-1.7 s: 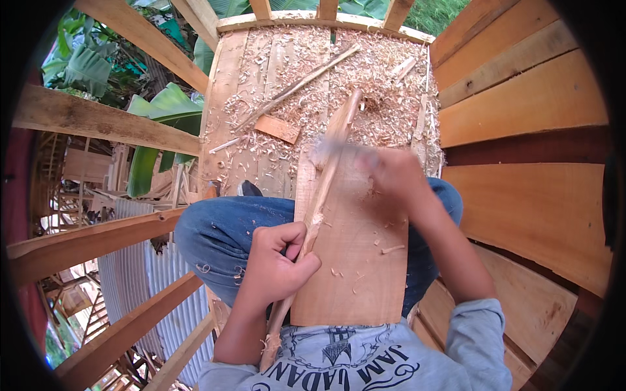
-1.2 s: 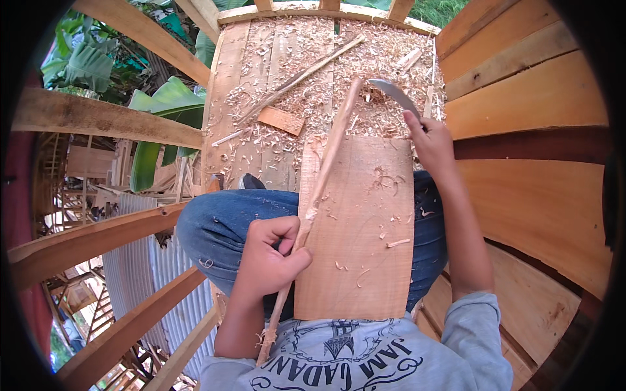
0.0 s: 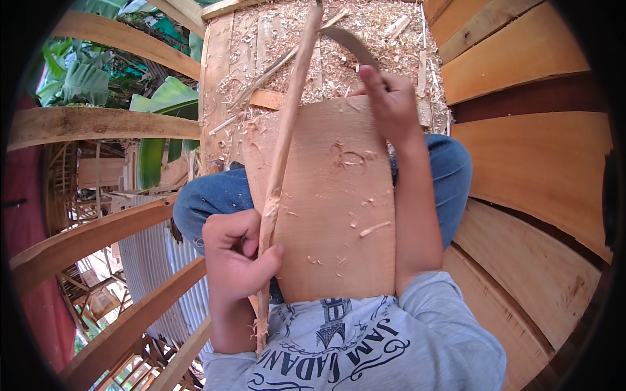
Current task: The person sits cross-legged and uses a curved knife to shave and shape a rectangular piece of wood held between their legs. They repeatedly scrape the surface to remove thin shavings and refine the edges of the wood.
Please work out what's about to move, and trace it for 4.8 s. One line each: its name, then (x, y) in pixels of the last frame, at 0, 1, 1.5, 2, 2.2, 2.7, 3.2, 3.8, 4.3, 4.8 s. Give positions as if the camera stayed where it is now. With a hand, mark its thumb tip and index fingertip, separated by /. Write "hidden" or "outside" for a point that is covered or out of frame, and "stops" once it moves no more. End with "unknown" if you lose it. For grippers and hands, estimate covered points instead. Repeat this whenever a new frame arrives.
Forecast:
curved knife: (362, 55) (372, 147) (337, 183) (337, 165) (353, 118) (355, 116) (349, 138) (345, 156) (359, 147) (348, 162)
notched carved wooden piece: (273, 195) (296, 189) (307, 197) stops
left hand: (276, 246)/(239, 250) (296, 240)/(260, 242) (310, 247)/(272, 246) (312, 248)/(280, 248) (316, 244)/(287, 245) (317, 245)/(286, 247) (314, 245)/(284, 245) (316, 246)/(283, 245) (316, 244)/(288, 244) (319, 243)/(290, 245)
right hand: (361, 71)/(364, 99) (370, 160)/(389, 172) (351, 170)/(379, 176) (343, 173)/(367, 176) (356, 137)/(377, 146) (360, 130)/(372, 137) (350, 159)/(370, 166) (352, 171)/(368, 170) (364, 155)/(397, 164) (351, 172)/(390, 178)

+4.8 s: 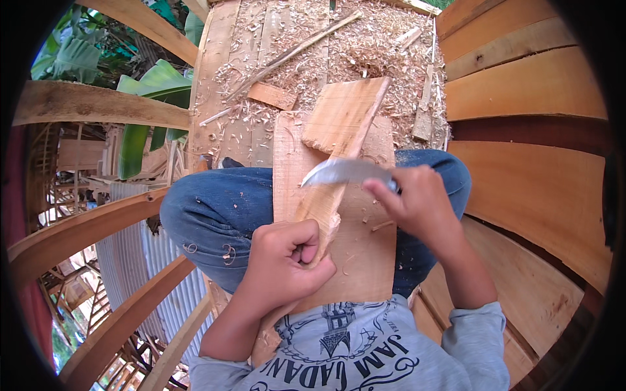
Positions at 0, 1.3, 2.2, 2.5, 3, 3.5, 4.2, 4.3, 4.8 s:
curved knife: (358, 172) (439, 108) (409, 143) (390, 145) (376, 170) (392, 128) (390, 132) (388, 131) (373, 145)
left hand: (328, 257)/(298, 259) (330, 260)/(304, 259) (336, 256)/(312, 256) (336, 251)/(314, 252) (336, 255)/(314, 256) (339, 244)/(316, 246) (337, 249)/(314, 250) stops
right hand: (363, 184)/(397, 192) (439, 122)/(444, 146) (411, 157)/(428, 183) (389, 154)/(420, 170) (377, 183)/(406, 200) (391, 135)/(421, 149) (388, 144)/(416, 158) (388, 142)/(416, 153) (388, 169)/(399, 175)

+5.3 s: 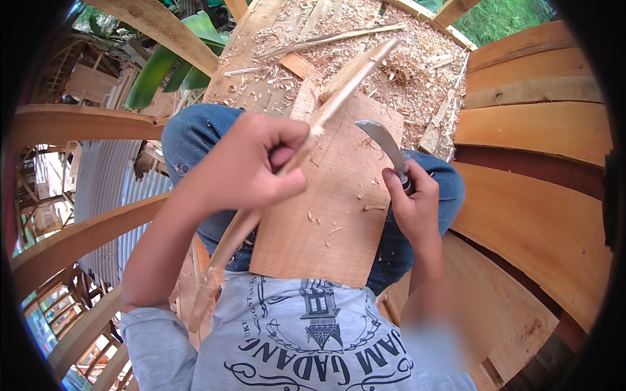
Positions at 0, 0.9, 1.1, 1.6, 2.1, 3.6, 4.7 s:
curved knife: (389, 149) (393, 163) (379, 167) (361, 183) (376, 161) (372, 167) (361, 168)
notched carved wooden piece: (298, 152) (311, 180) (319, 183) stops
left hand: (294, 172)/(265, 157) (310, 232)/(303, 222) (308, 241)/(313, 221) (302, 242)/(329, 191) (301, 245)/(326, 199) (300, 239)/(324, 197) (299, 243)/(319, 202)
right hand: (385, 172)/(396, 183) (396, 185)/(398, 201) (383, 189)/(387, 203) (365, 195)/(373, 217) (376, 171)/(398, 191) (365, 174)/(398, 187) (375, 166)/(392, 179)

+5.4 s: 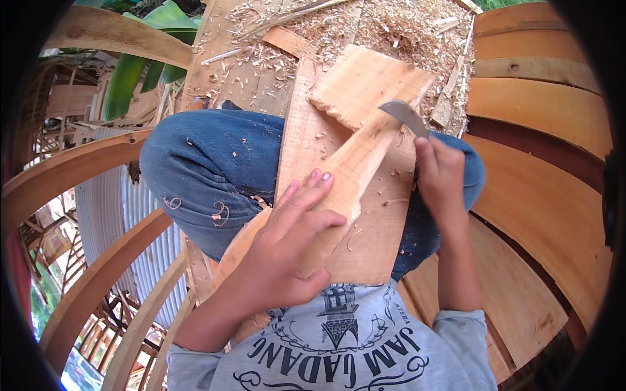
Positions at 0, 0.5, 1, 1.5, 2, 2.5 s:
curved knife: (412, 120) (384, 146) (415, 119) (375, 161) (367, 157) (407, 103)
left hand: (321, 263)/(340, 221) (322, 266)/(341, 226) (321, 265)/(339, 222) (317, 265)/(335, 225) (314, 265)/(330, 227) (314, 263)/(327, 224)
right hand: (409, 138)/(421, 160) (393, 162)/(407, 170) (417, 137)/(417, 155) (390, 162)/(400, 176) (376, 173)/(393, 181) (393, 139)/(405, 159)

